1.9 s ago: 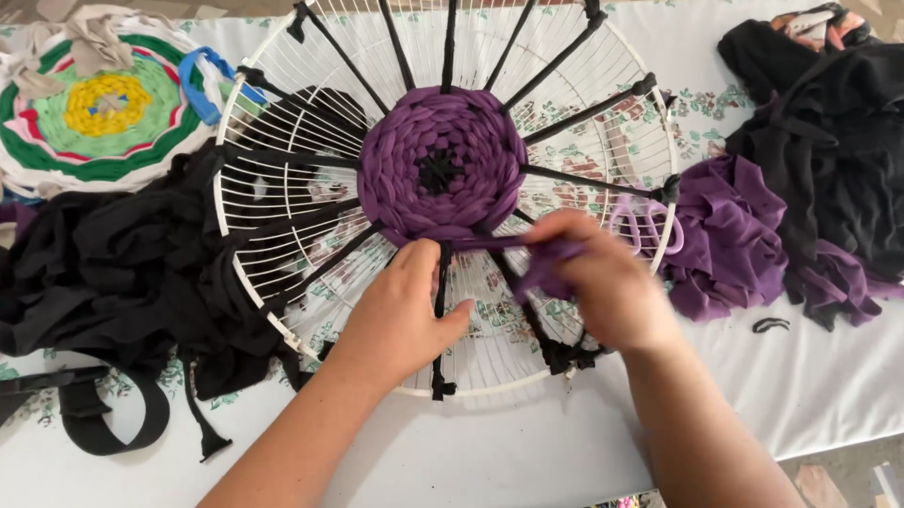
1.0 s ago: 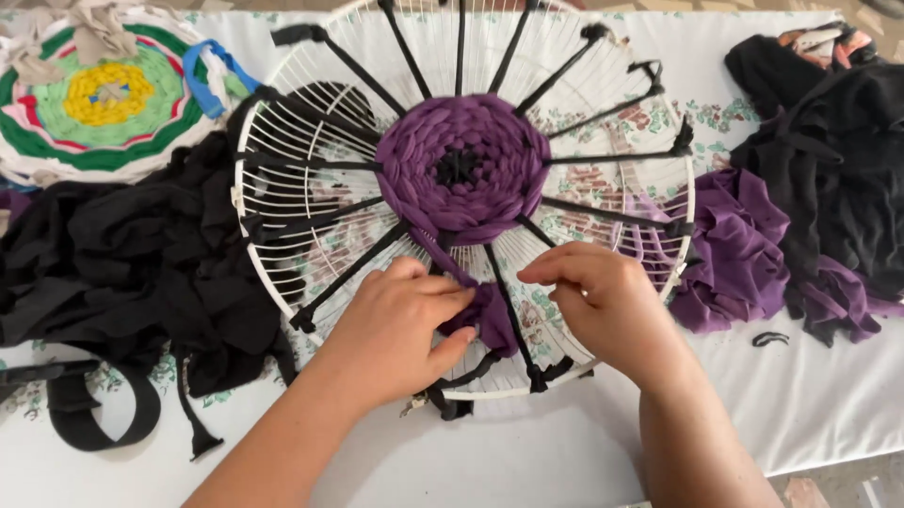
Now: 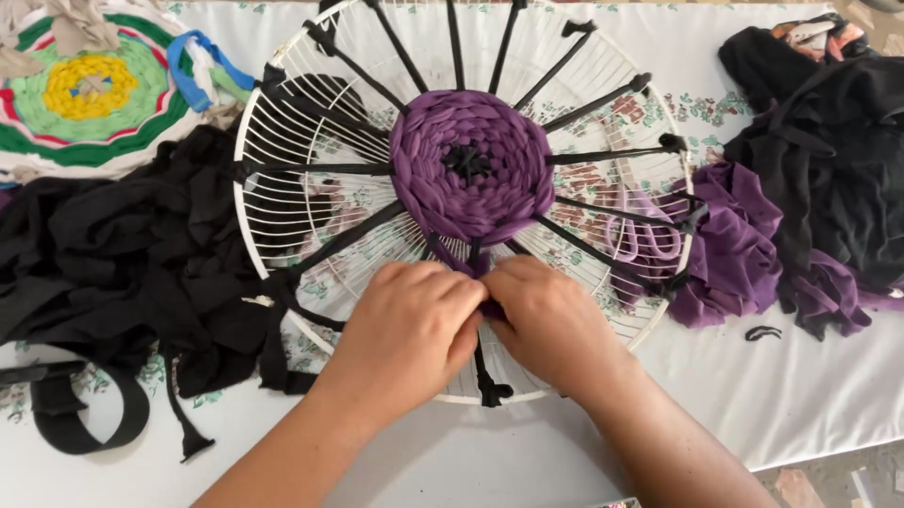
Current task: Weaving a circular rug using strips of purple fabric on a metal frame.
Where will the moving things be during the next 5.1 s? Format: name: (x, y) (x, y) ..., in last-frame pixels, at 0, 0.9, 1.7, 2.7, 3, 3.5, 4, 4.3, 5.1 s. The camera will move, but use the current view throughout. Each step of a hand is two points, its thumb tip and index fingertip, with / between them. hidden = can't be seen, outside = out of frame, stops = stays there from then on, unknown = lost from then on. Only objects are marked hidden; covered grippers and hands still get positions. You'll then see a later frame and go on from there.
round white wire frame with purple weaving: (468, 162) (437, 155) (446, 156) (460, 159) (467, 159) (478, 157) (485, 170) stops
short purple fabric strip: (477, 268) (491, 248) (476, 270) (492, 256) (489, 301) (545, 248) (506, 273) (488, 298) (524, 279)
left hand: (471, 324)/(475, 298) (410, 288)/(462, 254) (453, 342)/(478, 308) (481, 320)/(474, 306) (499, 346)/(474, 293) (425, 326)/(473, 279) (427, 303)/(438, 251) (402, 281)/(397, 239) (433, 324)/(481, 295)
right hand: (495, 315)/(490, 290) (525, 282)/(506, 249) (502, 289)/(490, 255) (524, 302)/(505, 293) (558, 317)/(522, 301) (562, 246)/(566, 233) (542, 284)/(507, 252) (497, 312)/(488, 283) (528, 294)/(522, 274)

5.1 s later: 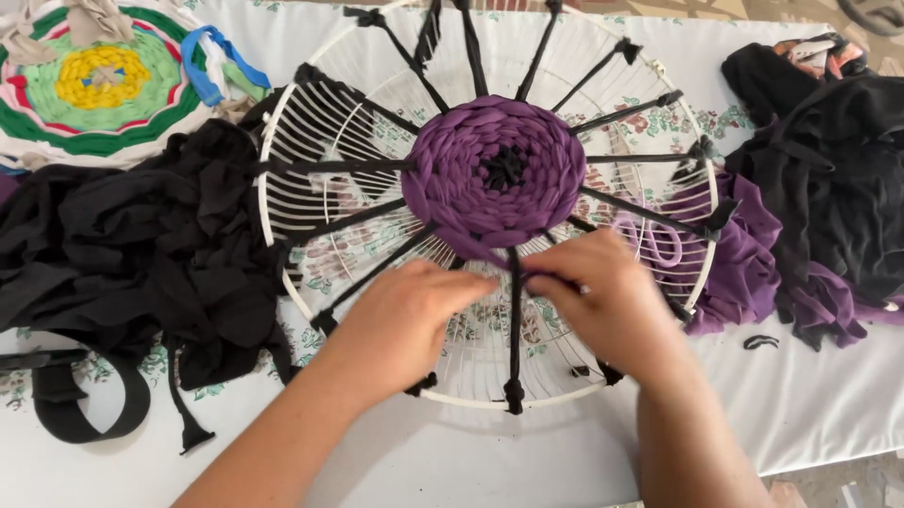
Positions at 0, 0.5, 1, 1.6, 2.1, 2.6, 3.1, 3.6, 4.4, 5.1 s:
short purple fabric strip: (531, 278) (507, 291) (482, 296) (481, 291) (514, 304) (482, 315) (505, 326) (549, 304) (536, 293) (536, 293)
left hand: (439, 320)/(488, 292) (346, 251)/(364, 243) (385, 193)/(396, 154) (389, 145)/(401, 130) (490, 341)/(485, 299) (446, 343)/(480, 300) (396, 262)/(413, 241) (445, 141)/(371, 163) (465, 163)/(469, 128) (439, 161)/(421, 142)
right hand: (535, 293)/(529, 273) (539, 301)/(518, 279) (517, 333)/(508, 335) (492, 340)/(480, 323) (559, 295)/(544, 258) (510, 317)/(501, 286) (561, 290)/(551, 288) (582, 242)/(618, 257) (545, 267)/(528, 200) (561, 187)/(581, 145)

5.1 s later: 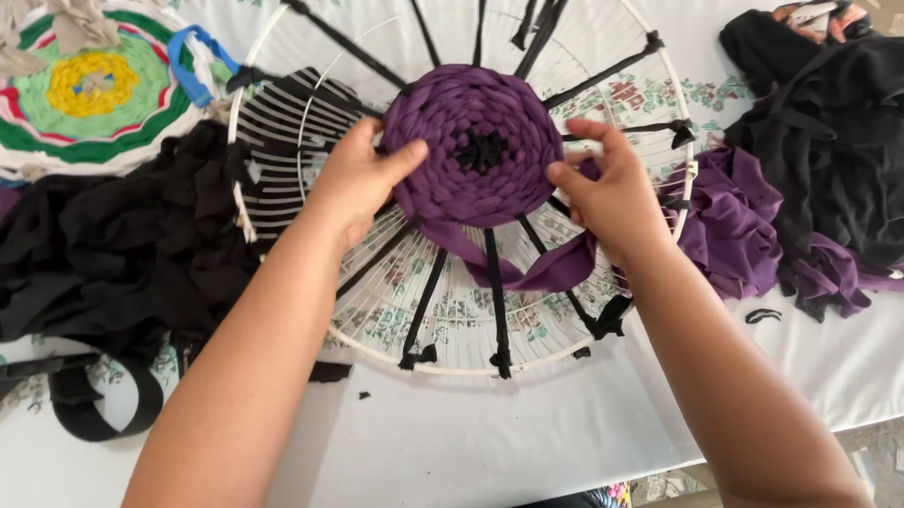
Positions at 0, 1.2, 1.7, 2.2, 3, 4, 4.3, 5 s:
round white wire frame with purple weaving: (480, 151) (462, 142) (465, 146) (470, 147) (465, 147) (479, 164) (485, 167) (477, 175)
short purple fabric strip: (523, 277) (491, 288) (492, 290) (492, 281) (556, 225) (544, 295) (492, 305) (479, 329)
left hand: (424, 153)/(406, 133) (481, 304)/(495, 253) (475, 311)/(464, 304) (471, 313)/(483, 271) (424, 302)/(464, 286) (431, 272)/(416, 279) (437, 265)/(431, 221) (460, 303)/(461, 291)
right hand: (550, 172)/(568, 127) (517, 298)/(512, 293) (559, 261)/(519, 233) (528, 285)/(482, 255) (584, 200)/(580, 192) (570, 217)/(547, 191) (504, 309)/(498, 291) (488, 310)/(475, 269)

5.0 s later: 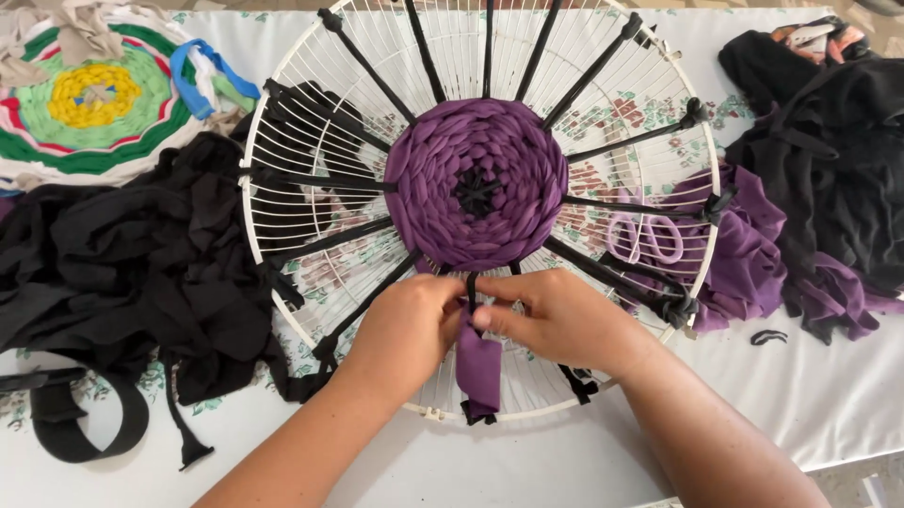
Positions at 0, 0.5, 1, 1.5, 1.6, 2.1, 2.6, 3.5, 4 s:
round white wire frame with purple weaving: (476, 189) (470, 185) (469, 183) (467, 177) (458, 181) (459, 182) (473, 171) (463, 176) (458, 178)
short purple fabric strip: (477, 346) (506, 311) (590, 273) (521, 343) (491, 328) (486, 326) (601, 226) (553, 252) (466, 324)
left hand: (458, 319)/(459, 306) (462, 322)/(455, 282) (515, 386)/(463, 376) (465, 327)/(489, 300) (454, 329)/(465, 312) (455, 345)/(465, 312) (393, 303)/(433, 292) (523, 354)/(529, 320) (461, 325)/(455, 320)
right hand: (486, 326)/(473, 283) (525, 311)/(524, 300) (554, 285)/(554, 260) (527, 362)/(502, 331) (536, 349)/(493, 310) (504, 318)/(485, 285) (590, 244)/(574, 245) (547, 251)/(556, 243) (542, 312)/(510, 287)

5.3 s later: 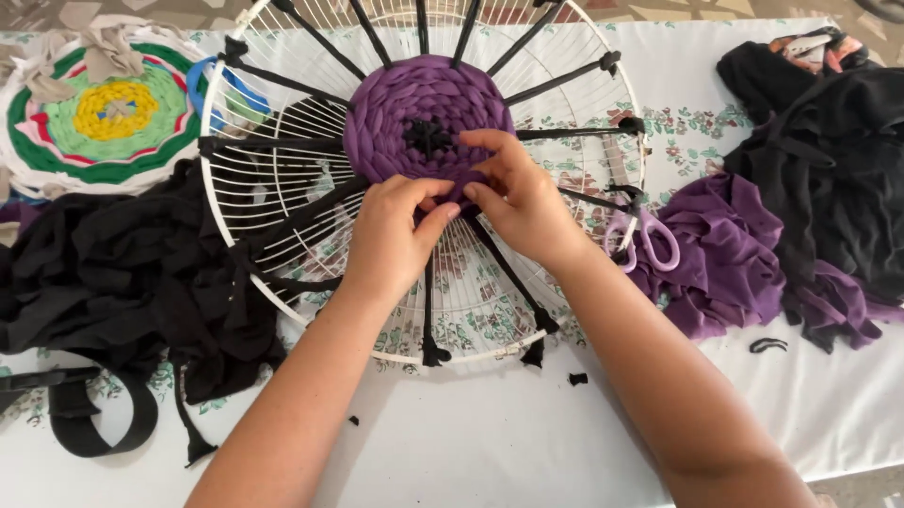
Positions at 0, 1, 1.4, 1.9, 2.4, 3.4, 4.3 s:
round white wire frame with purple weaving: (428, 138) (430, 134) (430, 134) (430, 134) (430, 134) (420, 129) (459, 113)
short purple fabric strip: (455, 198) (477, 222) (484, 224) (479, 224) (482, 221) (444, 193) (441, 186)
lilac-handled scissors: (634, 216) (634, 216) (634, 216) (634, 216) (634, 216) (625, 205) (571, 172)
left hand: (457, 211)/(449, 186) (476, 227)/(473, 214) (484, 236)/(479, 221) (480, 236)/(477, 224) (479, 234)/(478, 219) (447, 202)/(448, 196) (443, 191)/(447, 192)
right hand: (472, 191)/(470, 140) (499, 226)/(499, 233) (504, 220)/(496, 226) (491, 233)/(496, 219) (494, 230)/(503, 221) (643, 251)/(649, 232) (554, 250)/(589, 199)

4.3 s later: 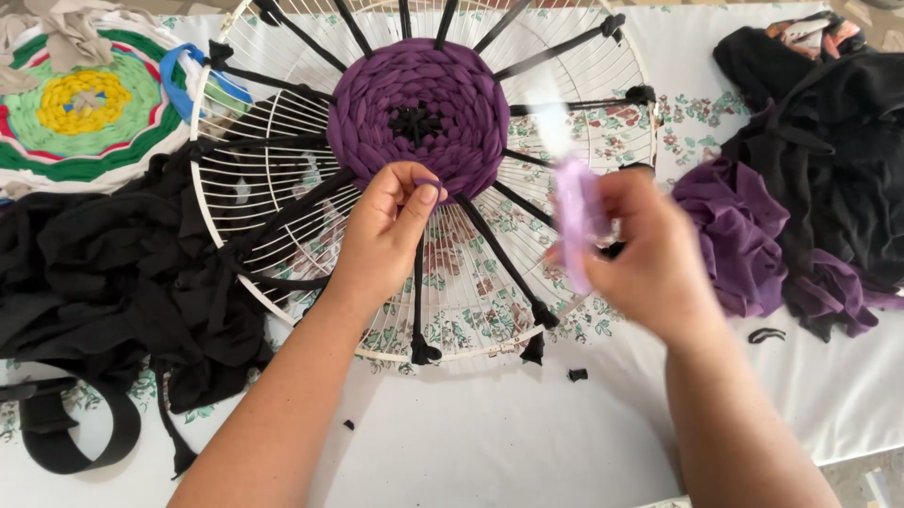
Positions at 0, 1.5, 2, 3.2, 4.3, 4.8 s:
short purple fabric strip: (429, 185) (454, 169) (461, 166) (426, 204) (377, 163) (424, 173)
lilac-handled scissors: (565, 169) (492, 198) (500, 201) (600, 63) (658, 216) (592, 110)
bunched long purple fabric strip: (727, 240) (727, 240) (727, 240) (554, 243) (549, 346) (534, 372)
left hand: (432, 190)/(436, 191) (454, 162)/(468, 164) (459, 167)/(471, 167) (482, 219)/(487, 211) (390, 156)/(417, 169) (449, 184)/(469, 149)
right hand: (549, 251)/(584, 198) (505, 279)/(543, 229) (507, 261)/(547, 246) (537, 153)/(545, 126) (620, 270)/(654, 257) (538, 198)/(568, 157)

